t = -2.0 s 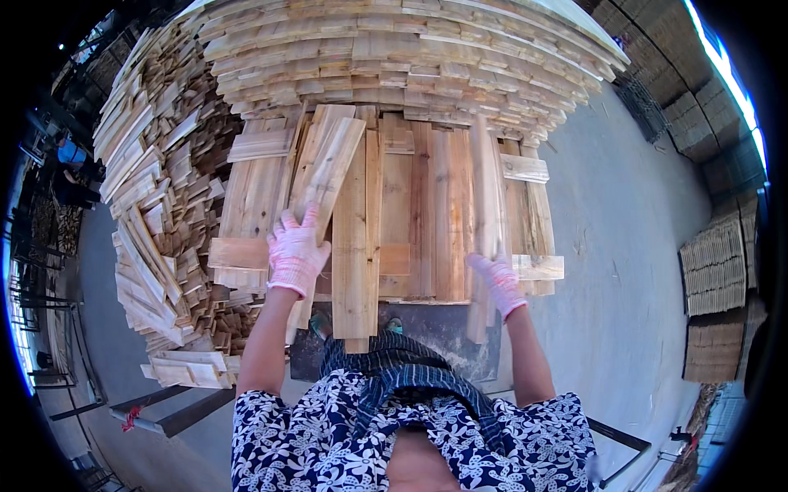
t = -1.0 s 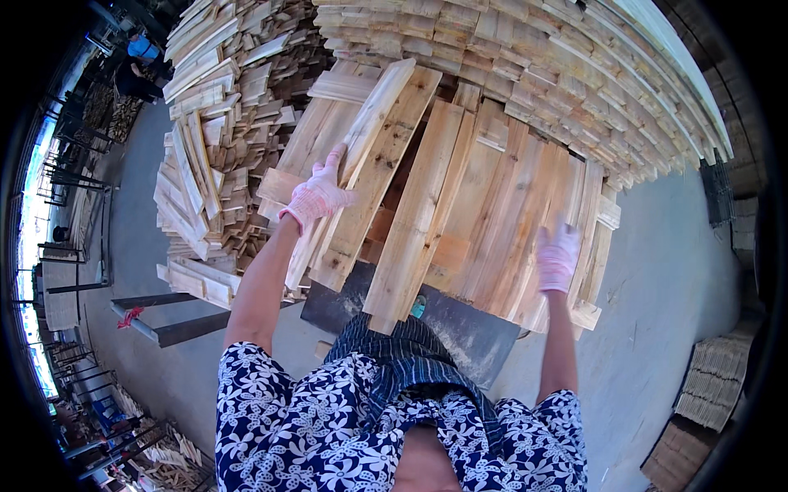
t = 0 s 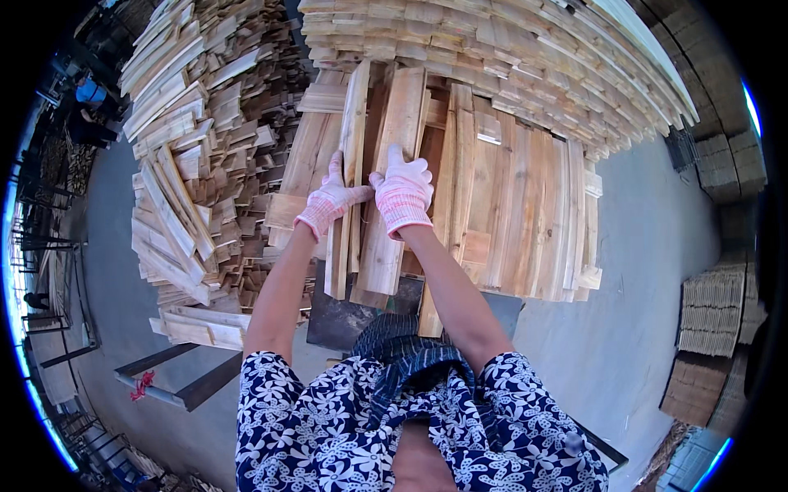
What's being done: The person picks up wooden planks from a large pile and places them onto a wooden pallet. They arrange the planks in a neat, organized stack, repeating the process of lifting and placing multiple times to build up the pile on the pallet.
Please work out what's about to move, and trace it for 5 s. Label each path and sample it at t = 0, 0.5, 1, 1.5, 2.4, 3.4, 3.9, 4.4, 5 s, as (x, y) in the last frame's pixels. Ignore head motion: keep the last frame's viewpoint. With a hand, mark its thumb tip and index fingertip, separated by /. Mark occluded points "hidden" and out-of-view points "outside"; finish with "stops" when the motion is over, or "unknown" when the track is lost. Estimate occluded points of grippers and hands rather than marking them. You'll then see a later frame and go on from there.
knotty wooden plank: (394, 184) (534, 225) (553, 241) (570, 233) (571, 234) hidden hidden hidden hidden
small bunch of pale planks: (348, 178) (368, 188) (423, 186) (535, 230) (436, 216) (330, 224) (287, 196) (316, 218) (252, 98)
light tan wooden planks: hidden hidden hidden hidden hidden (451, 216) (402, 214) (469, 205) (462, 195)
left hand: (369, 193)/(331, 157) (386, 208)/(353, 160) (435, 220)/(403, 163) (548, 246)/(528, 237) (446, 247)/(425, 203) (346, 227)/(316, 197) (309, 210)/(280, 184) (344, 269)/(313, 234) (262, 71)/(236, 60)
right hand: (379, 176)/(401, 147) (532, 224)/(544, 196) (556, 241)/(570, 222) (576, 229)/(582, 223) (589, 230)/(598, 216) (431, 201)/(456, 165) (394, 191)/(422, 149) (458, 196)/(481, 160) (449, 193)/(472, 163)

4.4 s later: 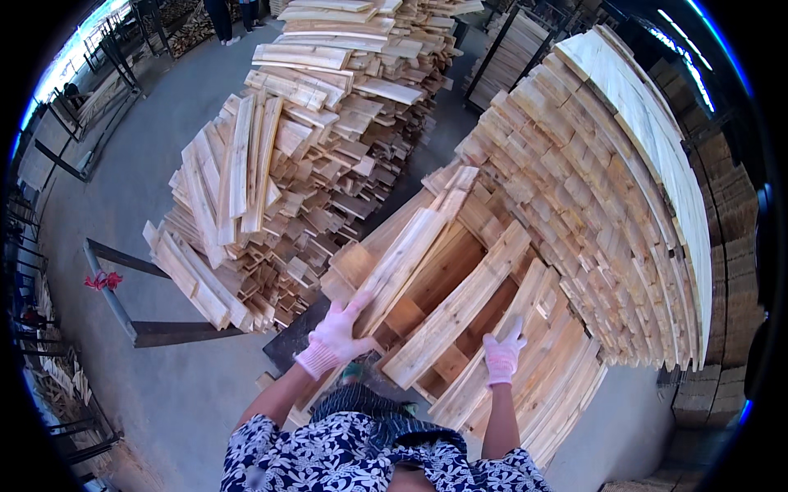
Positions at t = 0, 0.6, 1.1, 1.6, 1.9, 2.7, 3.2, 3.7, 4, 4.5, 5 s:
small bunch of pale planks: (376, 289) (397, 144) hidden hidden hidden hidden hidden hidden hidden hidden hidden
light tan wooden planks: (492, 351) (493, 344) (491, 343) (564, 369) (565, 347) (570, 356) (570, 354) (576, 342) stops
small bunch of tan planks: (458, 305) (458, 305) (456, 292) (469, 302) (491, 313) (492, 324) (400, 449) (457, 445) (460, 448) (476, 451) (509, 425)
left hand: (371, 346)/(363, 299) (425, 131)/(407, 97) (459, 312)/(465, 272) (470, 322)/(482, 277) (480, 337)/(488, 300) (500, 339)/(493, 295) (409, 452)/(406, 445) (463, 446)/(460, 441) (469, 448)/(462, 440) (484, 449)/(483, 442) (508, 455)/(496, 440)
right hand: (487, 337)/(522, 319) (484, 332)/(515, 319) (486, 330)/(517, 316) (550, 385)/(560, 351) (559, 361)/(565, 330) (553, 359)/(558, 336) (558, 362)/(564, 340) (563, 350)/(569, 327) (562, 346)/(568, 325) (542, 394)/(547, 376) (513, 455)/(520, 434)

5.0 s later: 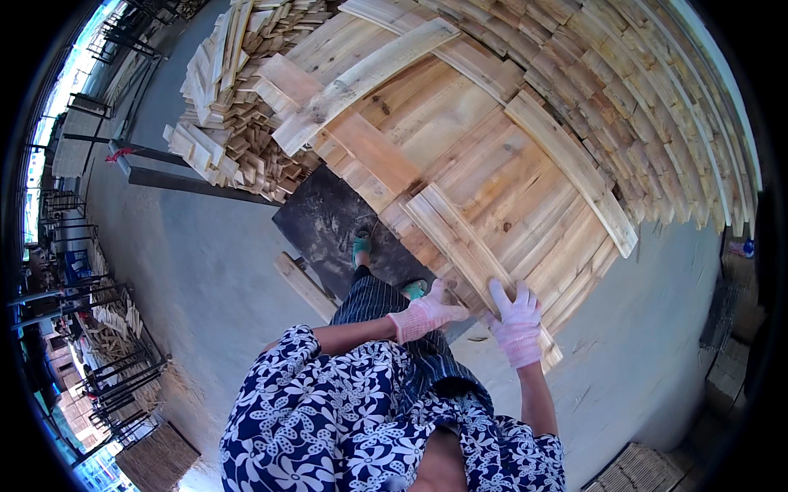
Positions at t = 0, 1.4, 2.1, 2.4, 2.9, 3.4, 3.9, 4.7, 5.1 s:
small bunch of tan planks: (480, 271) (494, 289) hidden hidden hidden hidden hidden (496, 293) (496, 293)
rough grayish wooden plank: (363, 80) (397, 86) (386, 83) stops
bundle of wide wooden planks: hidden hidden (243, 51) (243, 51) (233, 58) (225, 75) (213, 73) (395, 98) (466, 161)
left hand: (468, 311)/(460, 291) (404, 106)/(405, 76) (216, 108)/(210, 119) (216, 94)/(223, 107) (222, 76)/(215, 85) (203, 92)/(211, 105) (192, 90)/(201, 96) (336, 84)/(370, 92) (416, 145)/(426, 138)
right hand: (484, 321)/(493, 286) (418, 242)/(446, 203) (278, 68)/(285, 53) (253, 60)/(278, 45) (245, 68)/(274, 54) (235, 84)/(263, 77) (216, 72)/(239, 67) (368, 151)/(413, 174) (482, 214)/(521, 230)

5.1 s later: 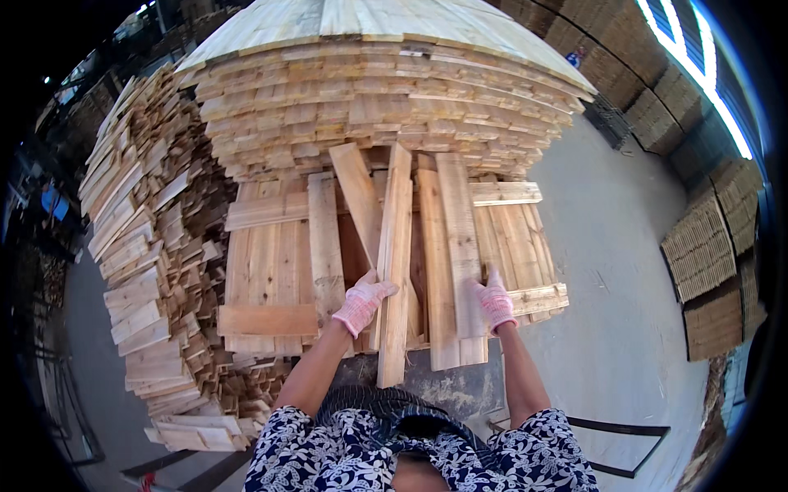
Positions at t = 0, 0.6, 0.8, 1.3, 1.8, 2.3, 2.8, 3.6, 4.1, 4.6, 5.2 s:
speckled pale wooden plank: hidden (462, 231) (400, 240) (352, 259) (330, 271) (433, 270) (337, 266) (283, 266) stops
smooth pale wooden plank: hidden (252, 285) (267, 292) (284, 296) (234, 274) stops
golden wooden plank: hidden hidden hidden hidden (321, 273) (332, 274) (297, 274) (258, 272) stops
reddish wooden plank: hidden hidden hidden hidden (432, 253) (432, 253) (432, 253) (432, 253) (436, 252) (471, 250) (323, 267)
left hand: (393, 287)/(387, 276) (258, 305)/(238, 286) (274, 304)/(255, 282) (307, 358)/(280, 324) (256, 318)/(232, 293) (329, 267)/(308, 255) (294, 264)/(277, 254) (239, 245)/(244, 246) (237, 220)/(249, 227) (240, 220)/(246, 225) (245, 234)/(232, 231)
right hand: (461, 280)/(483, 263) (459, 259)/(482, 231) (405, 258)/(432, 227) (356, 263)/(380, 221) (333, 275)/(358, 244) (430, 281)/(454, 251) (341, 274)/(361, 240) (304, 271)/(326, 243) (437, 281)/(456, 250) (471, 276)/(492, 244) (328, 265)/(353, 246)

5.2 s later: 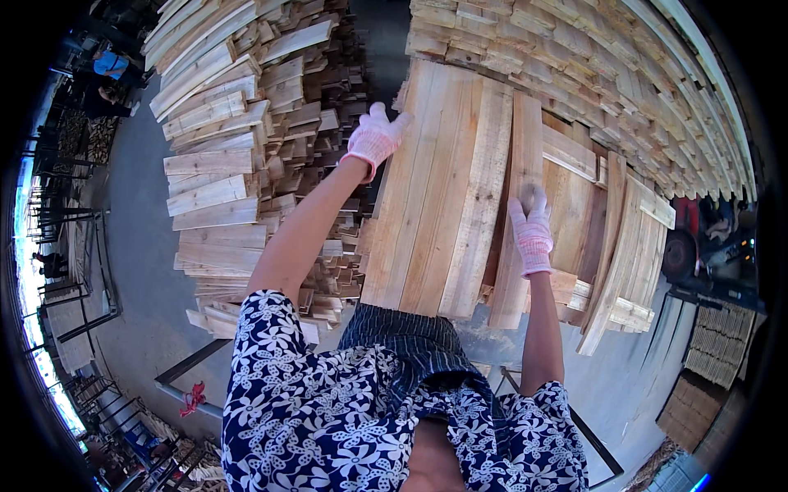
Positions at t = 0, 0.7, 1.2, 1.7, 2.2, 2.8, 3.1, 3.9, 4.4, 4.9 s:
tan wooden plank: (609, 252) (615, 264) (609, 240) (529, 228) hidden hidden hidden hidden hidden hidden
bundle of mixed wooden planks: hidden hidden hidden hidden hidden (149, 60) (149, 60) (144, 87) (131, 112) (143, 114)
left hand: (414, 125)/(386, 112) (382, 178)/(356, 153) (389, 172)/(352, 153) (414, 170)/(374, 155) (280, 139)/(275, 132) (212, 65)/(199, 66) (218, 56)/(203, 56) (156, 85)/(162, 83) (194, 75)/(177, 96) (193, 77)/(175, 98)
right hand: (510, 202)/(535, 190) (604, 237)/(627, 230) (593, 229)/(617, 209) (524, 184)/(549, 167) (403, 100)/(406, 68) outside outside (250, 15)/(260, 9) (240, 75)/(249, 69) (186, 67)/(196, 33)

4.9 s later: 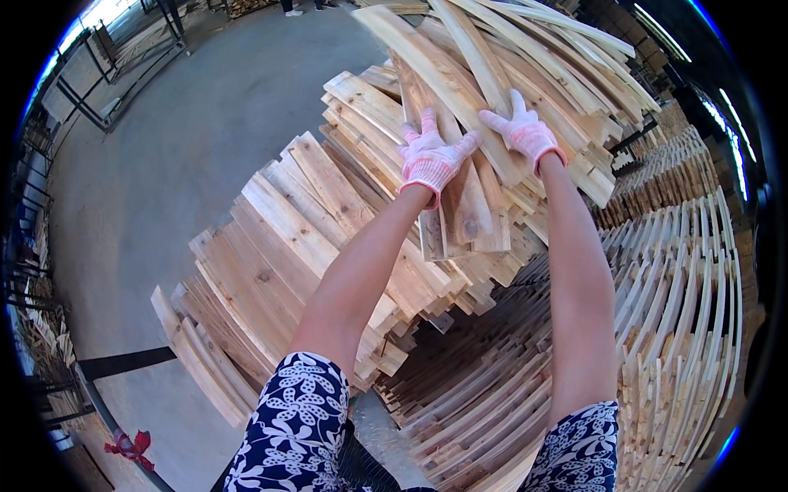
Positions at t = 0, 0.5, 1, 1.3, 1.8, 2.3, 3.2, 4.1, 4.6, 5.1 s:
bundle of mixed wooden planks: (453, 129) (423, 183) (338, 301) (323, 312) (330, 320) (318, 379) outside outside outside outside
narrow orange wooden plank: hidden (512, 119) (512, 119) (410, 209) (377, 270) (368, 355) (544, 476) outside outside outside
left hand: (479, 142)/(422, 112) (411, 197)/(423, 201) (340, 318)/(335, 313) (327, 343)/(317, 338) (322, 342)/(327, 337) (314, 411)/(328, 400) outside outside outside (519, 488)/(526, 457)
right hand: (478, 113)/(512, 92) (450, 206)/(486, 171) (371, 330)/(405, 286) (414, 258)/(434, 212) (403, 299)/(399, 287) (384, 389)/(368, 381) outside/(533, 476) outside outside outside

